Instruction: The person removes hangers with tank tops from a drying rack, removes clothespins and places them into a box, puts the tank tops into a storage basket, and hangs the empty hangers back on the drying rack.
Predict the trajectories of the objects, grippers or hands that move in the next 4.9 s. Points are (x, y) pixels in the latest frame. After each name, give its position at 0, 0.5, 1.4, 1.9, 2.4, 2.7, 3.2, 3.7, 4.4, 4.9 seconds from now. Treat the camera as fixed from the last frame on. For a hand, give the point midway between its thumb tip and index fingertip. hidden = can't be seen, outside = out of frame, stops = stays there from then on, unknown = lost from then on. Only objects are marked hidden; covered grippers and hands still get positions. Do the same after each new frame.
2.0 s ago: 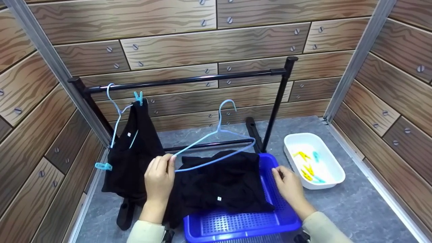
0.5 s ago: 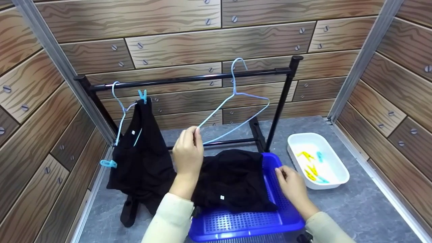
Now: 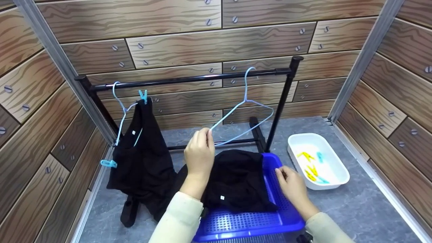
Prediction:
light blue wire hanger: (244, 117) (254, 120) (258, 118) (264, 117) (268, 118) (266, 117) (264, 117) (264, 117) (268, 114) (268, 114)
left hand: (216, 135) (230, 140) (244, 147) (253, 148) (259, 149) (259, 151) (261, 156) (261, 158) (254, 160) (241, 160)

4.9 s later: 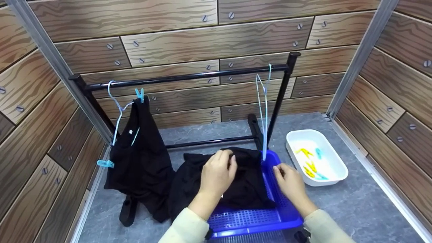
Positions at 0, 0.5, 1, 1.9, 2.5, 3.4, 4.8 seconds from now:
black tank top: (139, 161) (139, 161) (139, 161) (139, 161) (139, 161) (139, 161) (150, 154)
blue clothespin: (140, 95) (140, 95) (140, 95) (140, 95) (140, 95) (140, 95) (150, 89)
blue clothespin: (105, 163) (105, 163) (105, 163) (105, 163) (105, 163) (105, 163) (93, 160)
left hand: (239, 157) (214, 153) (199, 151) (175, 144) (155, 140) (140, 138) (126, 135)

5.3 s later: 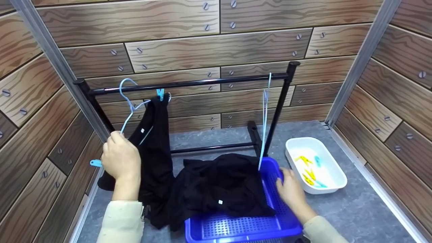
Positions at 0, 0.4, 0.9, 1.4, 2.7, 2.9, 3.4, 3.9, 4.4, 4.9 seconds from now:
light blue wire hanger: (134, 113) (149, 113) (162, 114) (171, 114) (190, 131) (193, 139) (203, 155) (217, 165) (228, 168) (228, 164)
black tank top: (154, 159) (162, 153) (172, 151) (182, 147) (206, 151) (208, 158) (212, 174) (213, 180) (216, 182) (217, 181)
blue clothespin: (161, 95) (180, 94) (200, 94) (216, 92) (240, 106) (240, 117) (249, 144) (258, 162) (263, 170) (257, 173)
blue clothespin: (96, 163) (104, 160) (114, 157) (124, 153) (156, 159) (157, 164) (162, 174) (169, 177) (177, 175) (178, 170)
left hand: (131, 138) (140, 138) (151, 137) (160, 137) (185, 151) (186, 158) (192, 170) (202, 175) (212, 174) (209, 172)

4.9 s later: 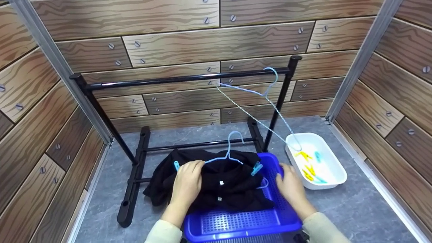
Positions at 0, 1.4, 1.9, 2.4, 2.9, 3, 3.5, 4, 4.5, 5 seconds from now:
blue clothespin: (257, 169) (254, 169) (254, 168) (257, 169) (261, 170) (262, 168) (263, 167) (263, 166) (266, 162) (268, 159)
blue clothespin: (177, 166) (179, 167) (188, 163) (188, 165) (185, 167) (183, 168) (185, 166) (184, 164) (186, 164) (190, 165)
left hand: (208, 168) (186, 174) (193, 172) (193, 175) (190, 178) (189, 178) (190, 177) (189, 174) (192, 173) (199, 175)

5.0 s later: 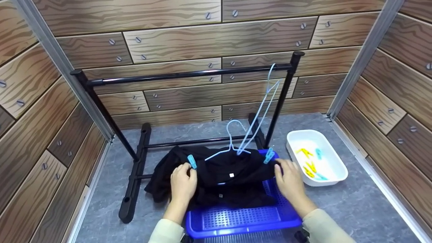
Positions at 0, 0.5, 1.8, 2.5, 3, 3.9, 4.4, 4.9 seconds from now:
blue clothespin: (269, 156) (273, 158) (274, 158) (279, 158) (284, 157) (312, 157) (324, 156) (328, 155)
right hand: (281, 164) (280, 162) (282, 159) (287, 159) (292, 157) (318, 157) (327, 156) (327, 153)

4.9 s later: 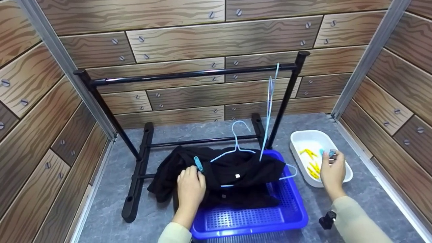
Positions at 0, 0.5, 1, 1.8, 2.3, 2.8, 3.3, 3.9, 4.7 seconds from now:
right hand: (332, 154) (333, 156) (326, 162) (324, 169) (325, 168) (324, 170) (324, 169) (324, 164) (325, 160)

